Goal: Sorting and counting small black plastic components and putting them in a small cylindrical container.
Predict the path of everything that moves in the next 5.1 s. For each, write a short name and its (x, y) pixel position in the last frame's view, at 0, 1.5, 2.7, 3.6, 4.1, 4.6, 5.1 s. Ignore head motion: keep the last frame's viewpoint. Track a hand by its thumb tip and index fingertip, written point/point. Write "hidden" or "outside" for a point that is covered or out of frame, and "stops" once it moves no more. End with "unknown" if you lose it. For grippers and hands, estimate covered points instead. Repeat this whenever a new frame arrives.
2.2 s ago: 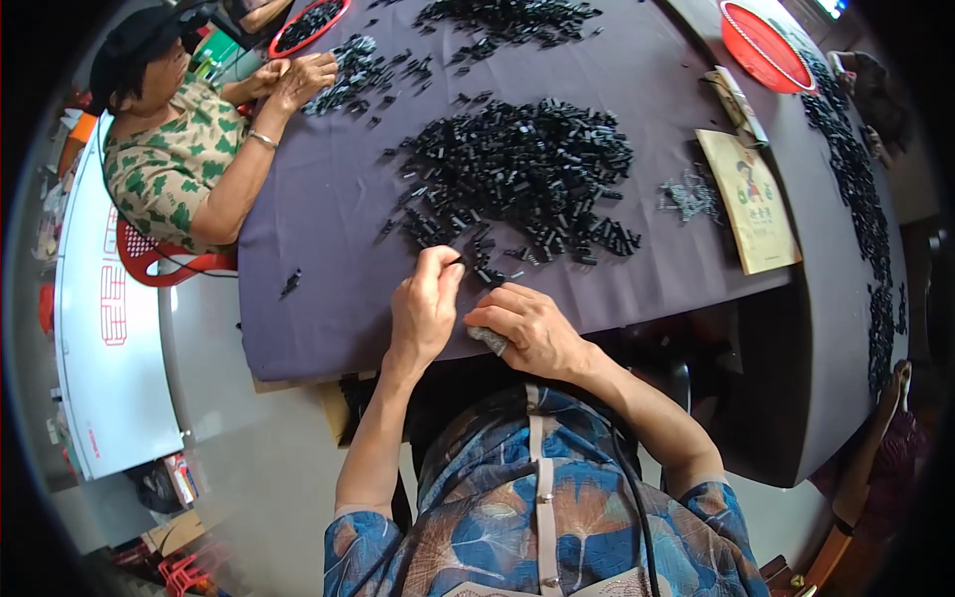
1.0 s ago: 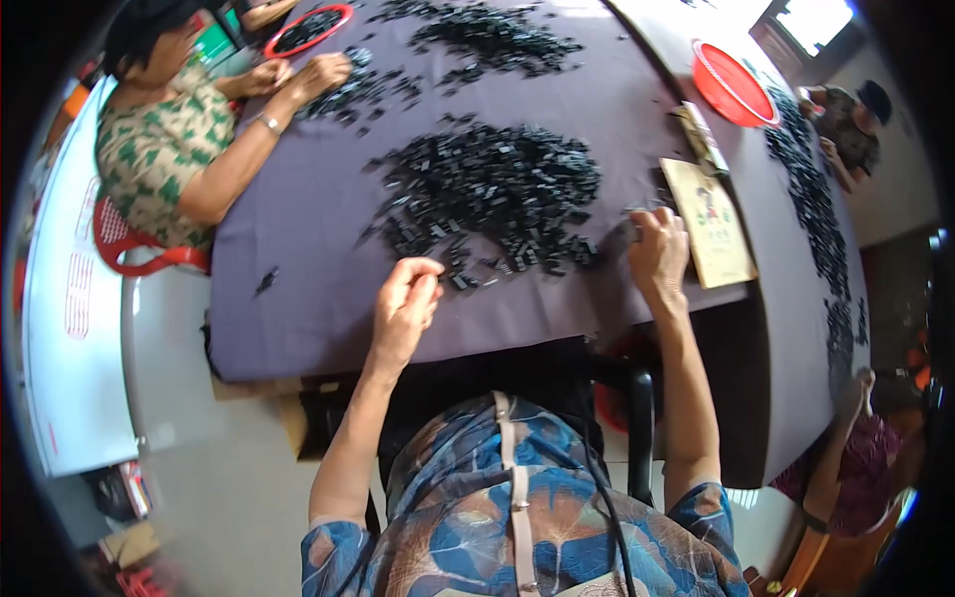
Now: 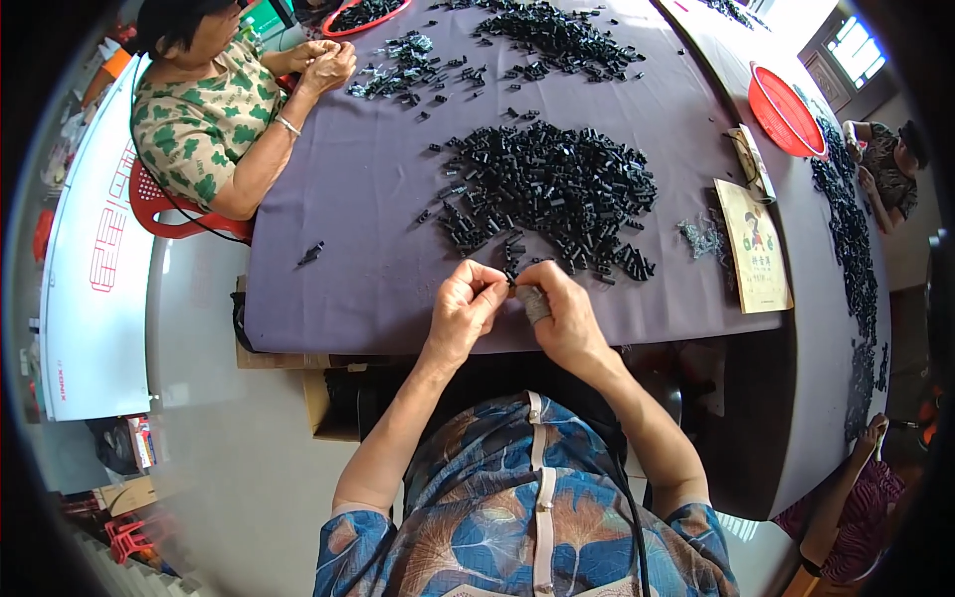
small black plastic component: (510, 284) hidden (477, 273) stops
left hand: (502, 279)/(498, 279) (507, 292)/(506, 299) (463, 260)/(474, 264) stops
right hand: (540, 301)/(528, 277) (519, 320)/(522, 302) (522, 277)/(517, 264) (582, 254)/(568, 234) (559, 296)/(545, 277) (548, 300)/(543, 282) (558, 272)/(547, 254)

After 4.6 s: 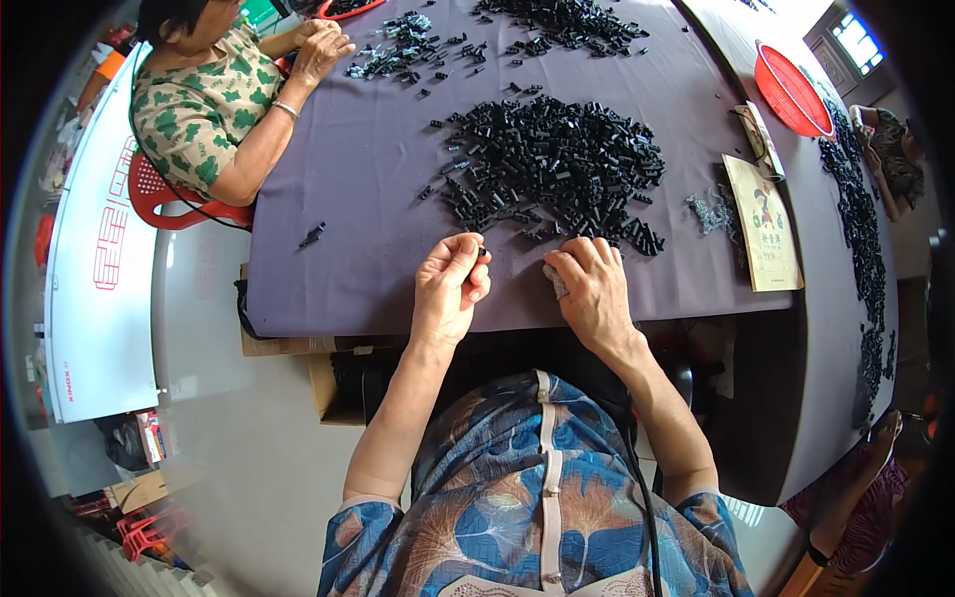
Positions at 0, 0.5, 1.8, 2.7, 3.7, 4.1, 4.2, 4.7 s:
small black plastic component: (482, 252) (480, 254) (526, 255) (531, 259) (528, 258) (534, 263) (530, 260) (536, 271)
left hand: (465, 240)/(478, 239) (466, 241)/(477, 239) (512, 242)/(519, 239) (523, 256)/(527, 245) (520, 257)/(520, 246) (526, 263)/(527, 252) (522, 260)/(523, 250) (524, 259)/(523, 238)
right hand: (557, 276)/(551, 258) (566, 247)/(555, 229) (544, 279)/(544, 257) (549, 284)/(546, 267) (538, 283)/(542, 266) (541, 285)/(548, 270) (537, 284)/(544, 269) (520, 299)/(528, 251)

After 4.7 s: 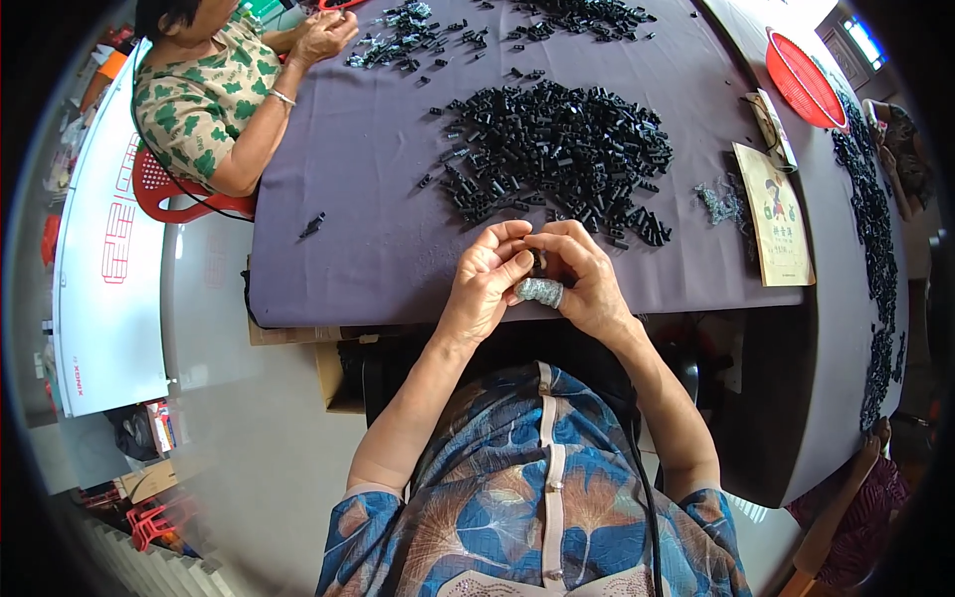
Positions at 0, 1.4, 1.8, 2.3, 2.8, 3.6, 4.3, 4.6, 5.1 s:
small black plastic component: (537, 261) (488, 260) (476, 273) hidden hidden hidden hidden hidden hidden
small black plastic component: hidden (519, 229) (519, 229) (519, 229) (519, 229) (516, 225) (543, 246) (555, 243) (535, 254)
left hand: (525, 249)/(524, 227) (484, 241)/(504, 228) (477, 233)/(497, 234) (485, 228)/(499, 225) (492, 202)/(494, 203) (517, 227)/(509, 218) (538, 239)/(523, 240) (547, 239)/(545, 238) (540, 258)/(534, 249)
right hand: (520, 290)/(529, 241) (568, 260)/(564, 226) (574, 264)/(553, 241) (565, 264)/(562, 253) (561, 269)/(557, 258) (559, 268)/(555, 256) (565, 271)/(556, 246) (573, 269)/(560, 245) (566, 276)/(552, 251)

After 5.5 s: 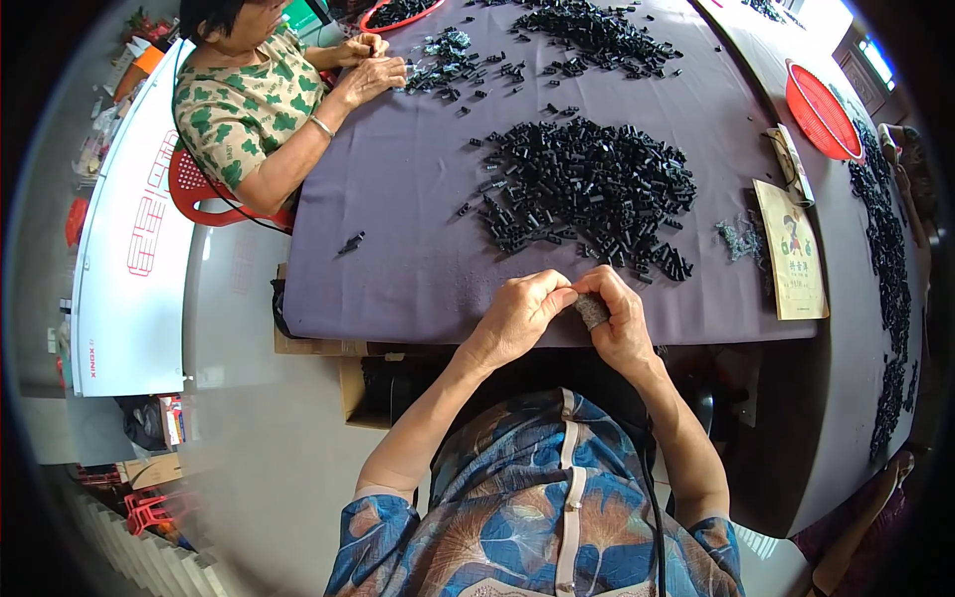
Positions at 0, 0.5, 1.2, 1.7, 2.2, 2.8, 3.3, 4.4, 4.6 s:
small black plastic component: hidden hidden hidden hidden hidden (553, 271) (556, 285) (560, 291) (567, 290)
left hand: (571, 294)/(564, 291) (536, 275)/(530, 287) (555, 284)/(555, 292) (485, 249)/(486, 250) (533, 236)/(531, 234) (550, 275)/(548, 266) (552, 285)/(559, 275) (555, 297)/(560, 288) (563, 294)/(570, 284)
right hand: (591, 309)/(580, 290) (588, 308)/(581, 286) (586, 312)/(573, 287) (584, 308)/(569, 285) (584, 311)/(567, 288) (589, 304)/(572, 275) (581, 304)/(574, 283) (569, 298)/(572, 289) (578, 299)/(581, 288)

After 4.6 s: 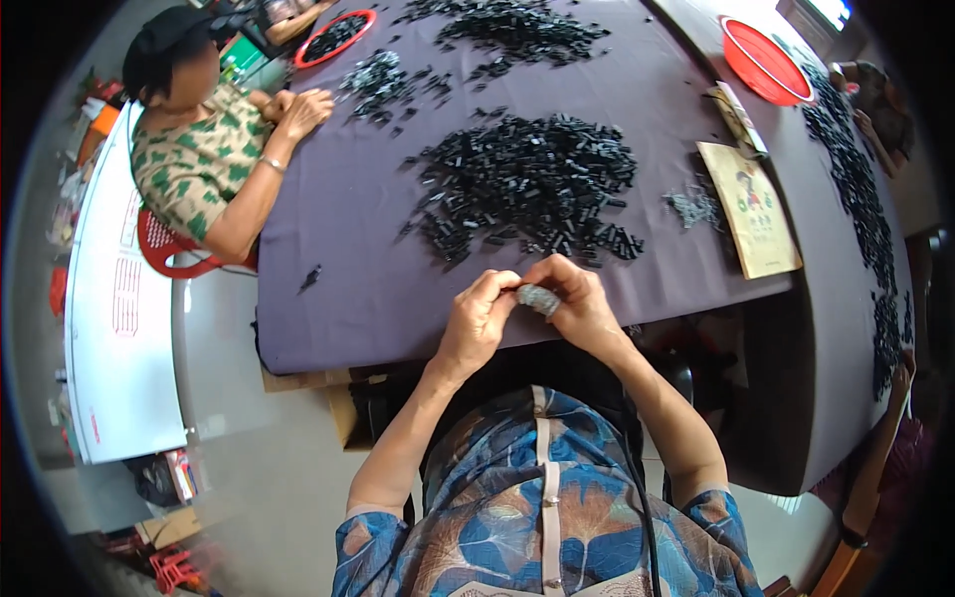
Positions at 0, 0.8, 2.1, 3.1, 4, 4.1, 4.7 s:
small black plastic component: (515, 288) (440, 280) (441, 283) (443, 282) (494, 283) stops
left hand: (512, 293)/(516, 282) (441, 286)/(441, 275) (444, 285)/(442, 275) (446, 286)/(445, 274) (493, 285)/(492, 276) stops
right hand: (527, 295)/(527, 284) (491, 275)/(472, 260) (471, 248)/(460, 242) (480, 254)/(439, 232) (519, 291)/(512, 278) stops

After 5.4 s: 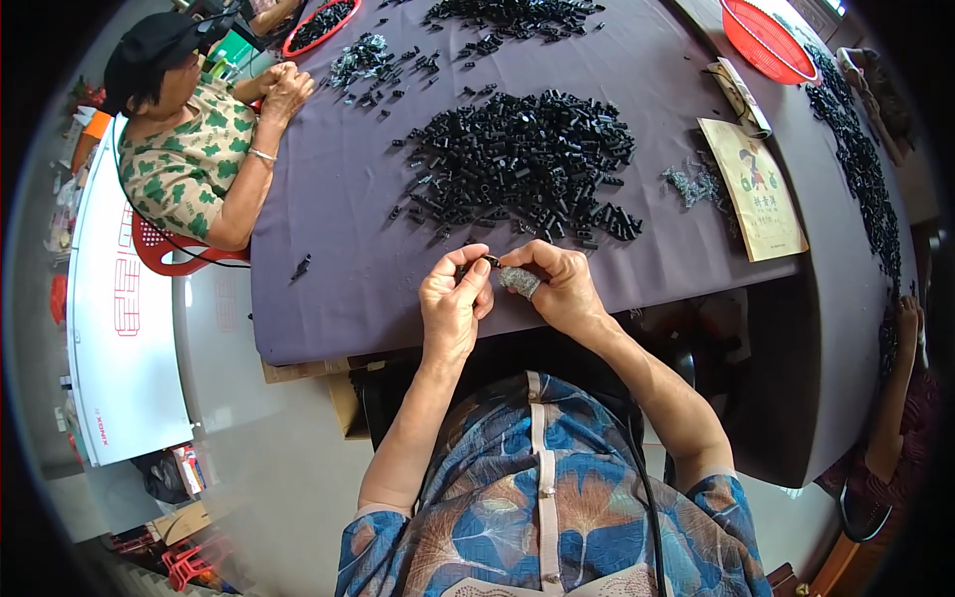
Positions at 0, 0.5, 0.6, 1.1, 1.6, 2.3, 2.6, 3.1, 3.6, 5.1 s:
small black plastic component: (491, 261) (488, 262) (489, 262) (501, 276) (509, 281) (483, 283) hidden hidden hidden hidden
left hand: (481, 259)/(482, 249) (477, 258)/(479, 247) (478, 257)/(480, 246) (493, 271)/(500, 250) (501, 269)/(496, 251) (467, 278)/(479, 261) (312, 339)/(329, 343) (346, 385)/(347, 381) (354, 387)/(347, 388) (487, 242)/(483, 227)
right hand: (504, 278)/(505, 265) (501, 279)/(501, 259) (500, 281)/(501, 258) (508, 299)/(488, 258) (504, 295)/(502, 272) (491, 306)/(489, 267) (497, 286)/(501, 258) (502, 288)/(492, 265) stops

